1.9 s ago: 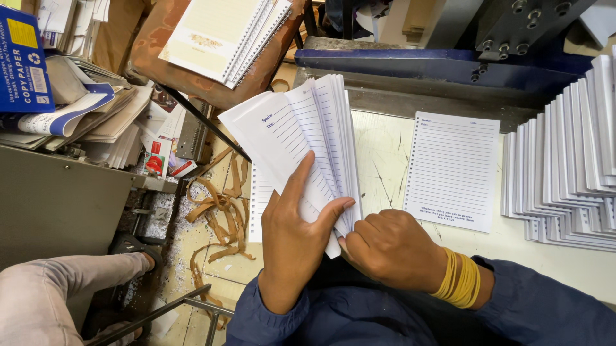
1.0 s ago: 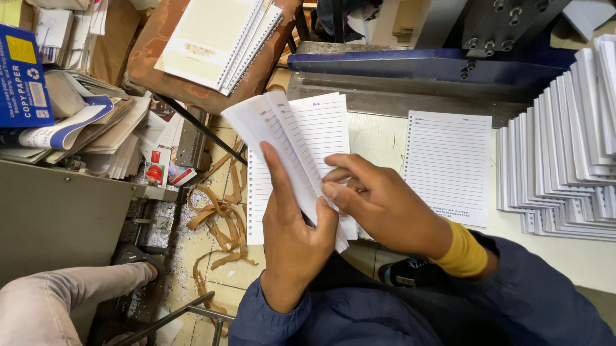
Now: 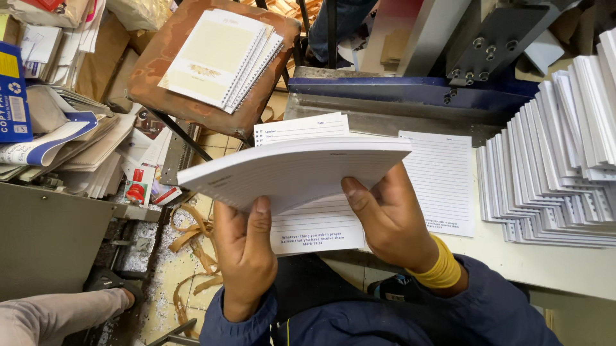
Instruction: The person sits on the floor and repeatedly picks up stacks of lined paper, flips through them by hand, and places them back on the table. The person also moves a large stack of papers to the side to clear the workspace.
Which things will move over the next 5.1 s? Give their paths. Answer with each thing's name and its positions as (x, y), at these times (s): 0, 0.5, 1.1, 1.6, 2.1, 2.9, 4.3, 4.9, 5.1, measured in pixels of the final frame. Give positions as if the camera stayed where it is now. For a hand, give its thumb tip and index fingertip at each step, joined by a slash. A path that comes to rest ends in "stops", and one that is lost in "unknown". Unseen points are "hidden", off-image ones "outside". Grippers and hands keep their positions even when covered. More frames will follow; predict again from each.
thin batch of lined punched sheets: (296, 175) (289, 179) (203, 170) (212, 192) (445, 185) (420, 168) (422, 178) stops
thin batch of lined punched sheets: (438, 183) (438, 183) (432, 180) (425, 183) (424, 199) (421, 225) stops
left hand: (262, 211)/(252, 181) (273, 218)/(266, 196) (247, 245)/(216, 209) (261, 259)/(235, 220) (428, 244)/(420, 213) (375, 196)/(380, 195) (396, 203)/(397, 206) (397, 203)/(389, 199) (398, 206)/(375, 192)
right hand: (350, 191)/(352, 160) (352, 205)/(341, 186) (433, 194)/(460, 180) (417, 199)/(451, 181) (468, 280)/(464, 245) (477, 208)/(486, 192) (470, 229)/(476, 217) (472, 231)/(479, 217) (474, 232)/(483, 218)

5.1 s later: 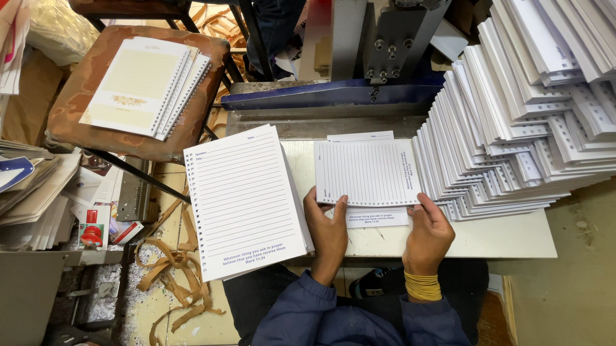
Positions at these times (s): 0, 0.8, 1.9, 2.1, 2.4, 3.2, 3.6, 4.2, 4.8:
thick stack of lined punched sheets: (244, 202) (244, 202) (236, 200) (236, 198) (236, 197) (230, 201) (233, 195) (231, 187) (230, 187)
left hand: (344, 203)/(321, 193) (314, 302)/(322, 284) (213, 275)/(188, 236) (214, 273)/(188, 235) (220, 272)/(188, 236) (180, 286)/(161, 248) (254, 222)/(261, 228) (266, 220)/(246, 212) (271, 224)/(245, 217)
right hand: (417, 216)/(424, 201) (401, 234)/(395, 228) (276, 270)/(295, 209) (278, 264)/(293, 211) (280, 259)/(293, 211) (289, 256)/(309, 240) (288, 253)/(312, 265) (282, 260)/(303, 265) (282, 259)/(306, 265)

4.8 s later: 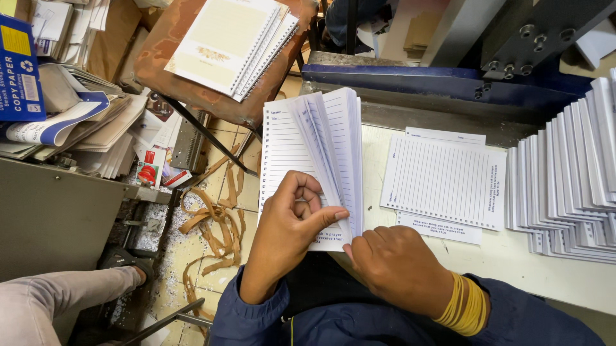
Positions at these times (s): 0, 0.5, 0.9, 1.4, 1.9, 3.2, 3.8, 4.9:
left hand: (347, 217)/(320, 203) (342, 214)/(308, 193) (319, 218)/(322, 196) (345, 217)/(318, 202) (336, 214)/(298, 185) (345, 217)/(300, 165) (357, 221)/(315, 174) (345, 208)/(330, 178)

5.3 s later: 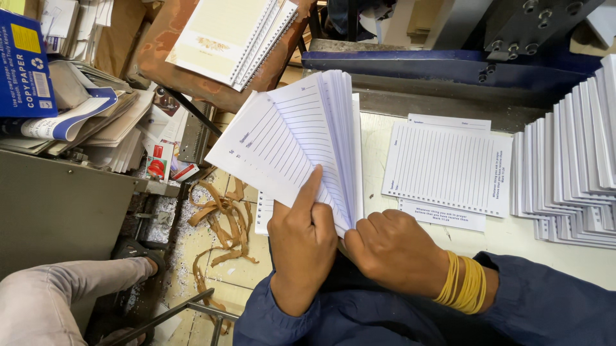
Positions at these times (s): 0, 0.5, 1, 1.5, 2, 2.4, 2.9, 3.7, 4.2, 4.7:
left hand: (310, 213)/(322, 173) (345, 204)/(304, 169) (350, 209)/(305, 169) (350, 206)/(306, 167) (346, 208)/(298, 167) (340, 207)/(287, 164) (356, 211)/(308, 169) (349, 209)/(309, 169) (326, 206)/(316, 168) (348, 206)/(311, 169)
right hand: (348, 237)/(373, 258) (360, 236)/(373, 258) (361, 233)/(374, 259) (351, 236)/(373, 258) (348, 238)/(373, 257) (346, 240)/(372, 256) (355, 237)/(370, 257) (346, 240)/(372, 257) (356, 237)/(373, 261) (349, 238)/(371, 258)

